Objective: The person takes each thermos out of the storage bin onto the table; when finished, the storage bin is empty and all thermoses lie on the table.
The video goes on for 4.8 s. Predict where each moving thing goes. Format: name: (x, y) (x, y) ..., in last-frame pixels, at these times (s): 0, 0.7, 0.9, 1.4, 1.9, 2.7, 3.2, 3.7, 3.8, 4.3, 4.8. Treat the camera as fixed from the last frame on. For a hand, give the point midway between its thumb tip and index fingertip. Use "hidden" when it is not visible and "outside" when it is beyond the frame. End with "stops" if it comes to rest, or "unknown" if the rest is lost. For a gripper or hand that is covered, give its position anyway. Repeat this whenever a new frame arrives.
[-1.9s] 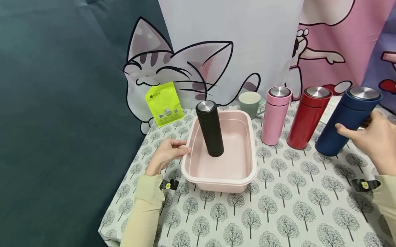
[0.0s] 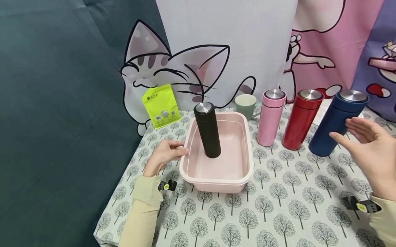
right hand: (344, 127) (323, 126) (315, 125) (296, 126) (277, 125) (244, 117) (232, 121) (220, 123) (218, 124) (210, 126) (209, 127)

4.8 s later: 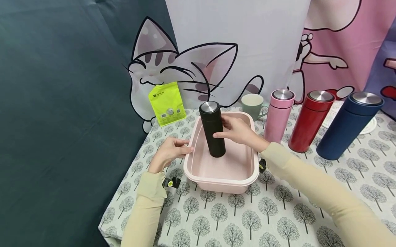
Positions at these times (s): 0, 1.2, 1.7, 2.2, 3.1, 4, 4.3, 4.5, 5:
black thermos: (213, 129) (226, 121) (234, 117) (245, 112) (267, 104) (291, 110) (297, 114) (302, 118) (314, 122)
right hand: (214, 126) (227, 120) (237, 117) (246, 114) (269, 108) (293, 113) (300, 117) (305, 120) (318, 125)

